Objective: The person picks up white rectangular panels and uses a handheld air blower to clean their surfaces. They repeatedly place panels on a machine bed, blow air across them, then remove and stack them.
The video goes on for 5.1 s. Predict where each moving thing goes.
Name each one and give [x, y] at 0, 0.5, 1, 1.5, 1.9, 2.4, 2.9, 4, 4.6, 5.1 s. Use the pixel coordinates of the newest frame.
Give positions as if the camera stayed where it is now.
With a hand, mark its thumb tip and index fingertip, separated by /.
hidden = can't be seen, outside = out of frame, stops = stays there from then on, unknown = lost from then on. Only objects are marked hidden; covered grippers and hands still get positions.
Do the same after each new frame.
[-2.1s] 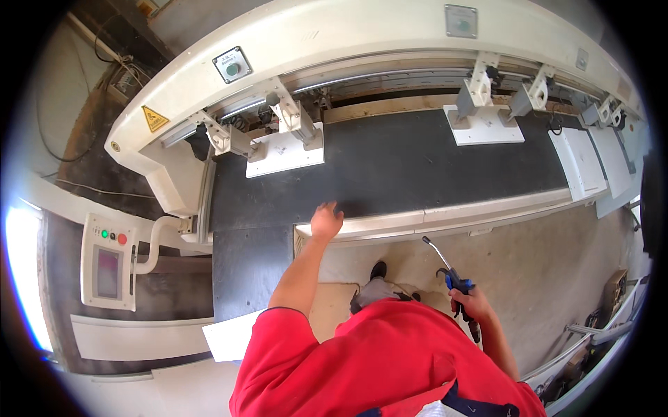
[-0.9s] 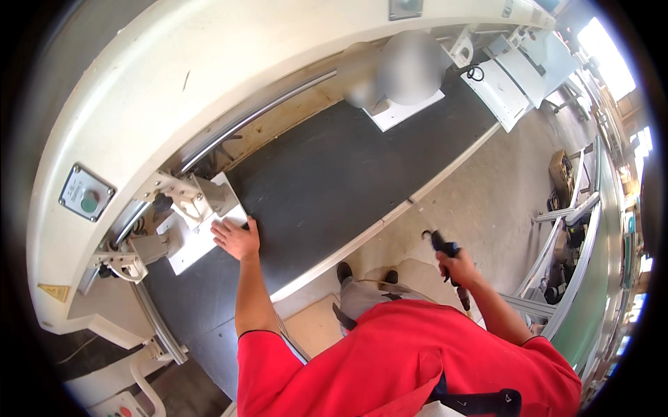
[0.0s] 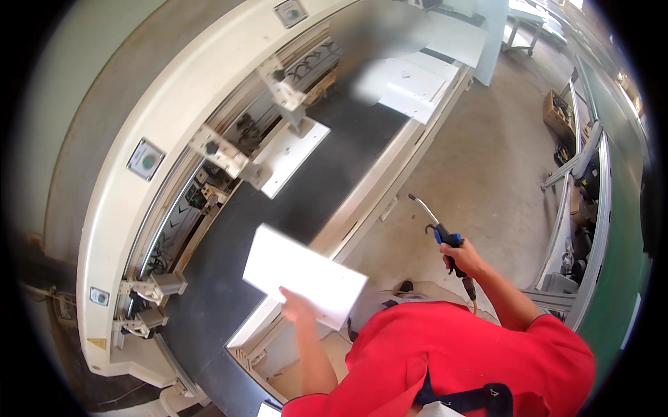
blue and black air blow gun: [447, 240] [499, 207] [474, 146] [366, 218] [318, 346] outside outside [274, 396] [263, 347] [295, 322]
small white drilled panel: [304, 276] [387, 114] [399, 90] stops
large white drilled panel: hidden hidden hidden outside outside outside outside outside [212, 364] [212, 349]
left hand: [284, 286]/[295, 295] [366, 117]/[367, 129] [379, 109]/[365, 108] [405, 390]/[406, 394] outside/[430, 416] outside outside outside [271, 394]/[253, 385] [259, 390]/[242, 367]
right hand: [442, 246]/[445, 256] [494, 209]/[489, 215] [473, 149]/[471, 158] [364, 222]/[373, 223] [321, 349]/[331, 343] outside outside [262, 394]/[272, 398] [258, 347]/[264, 352] [288, 319]/[300, 329]

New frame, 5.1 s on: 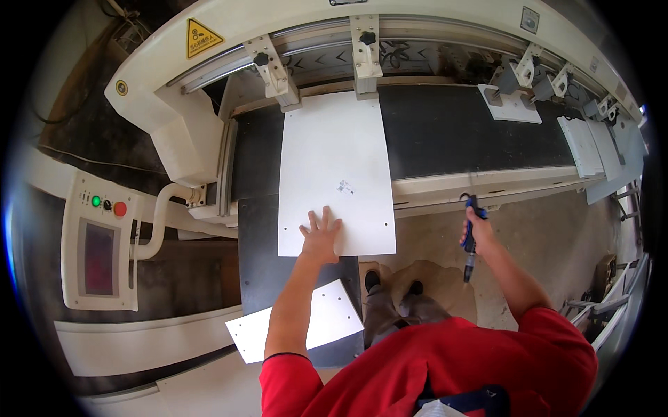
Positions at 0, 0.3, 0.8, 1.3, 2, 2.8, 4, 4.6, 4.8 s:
blue and black air blow gun: [473, 213] [460, 209] [433, 93] [430, 100] [567, 271] [537, 177] [610, 187] [598, 184] [581, 177]
small white drilled panel: [509, 105] [509, 105] [509, 105] [509, 105] [509, 105] [502, 143] [597, 152] stops
left hand: [333, 261]/[339, 221] [334, 251]/[339, 212] [345, 249]/[347, 210] [342, 249]/[344, 210] [497, 173]/[495, 152] [497, 156]/[481, 137] [589, 162]/[577, 156] [535, 234]/[528, 238] [519, 248]/[512, 252]
right hand: [469, 206]/[468, 223] [457, 207]/[453, 222] [421, 94]/[428, 113] [419, 103]/[427, 124] [567, 268]/[558, 275] [536, 174]/[533, 185] [612, 185]/[608, 184] [599, 181]/[592, 182] [580, 179]/[576, 182]

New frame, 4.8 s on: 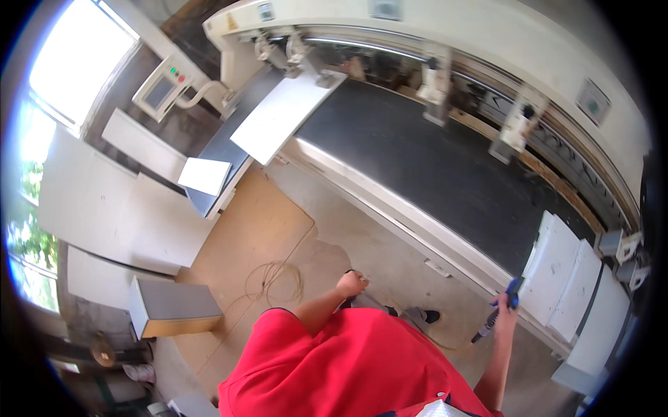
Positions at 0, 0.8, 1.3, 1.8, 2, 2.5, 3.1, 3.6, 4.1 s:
blue and black air blow gun: [509, 295] [354, 169] [338, 164] [300, 209] [293, 219] [272, 249] [267, 240] [268, 236] [304, 159]
narrow white drilled panel: [205, 175] [205, 175] [205, 175] [202, 176] [200, 179] [197, 182] [192, 182] [192, 169] [192, 169]
left hand: [368, 282]/[363, 282] [267, 287]/[269, 290] [233, 200]/[225, 192] [227, 197]/[222, 184] [222, 205]/[219, 191] [213, 219]/[216, 201] [218, 215]/[219, 200] [244, 155]/[241, 145] [255, 143]/[249, 134]
right hand: [504, 294]/[500, 295] [350, 165]/[352, 178] [334, 159]/[335, 173] [295, 207]/[295, 217] [288, 219]/[287, 227] [268, 248]/[267, 252] [261, 239]/[263, 245] [264, 233]/[266, 241] [293, 162]/[296, 167]

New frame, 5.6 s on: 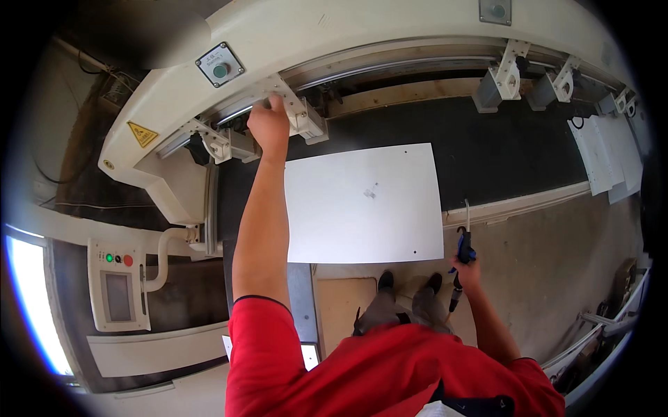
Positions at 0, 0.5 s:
sliding clamp with black knob: [294, 112] [342, 86]
left hand: [275, 94]/[268, 106] [348, 73]/[333, 80]

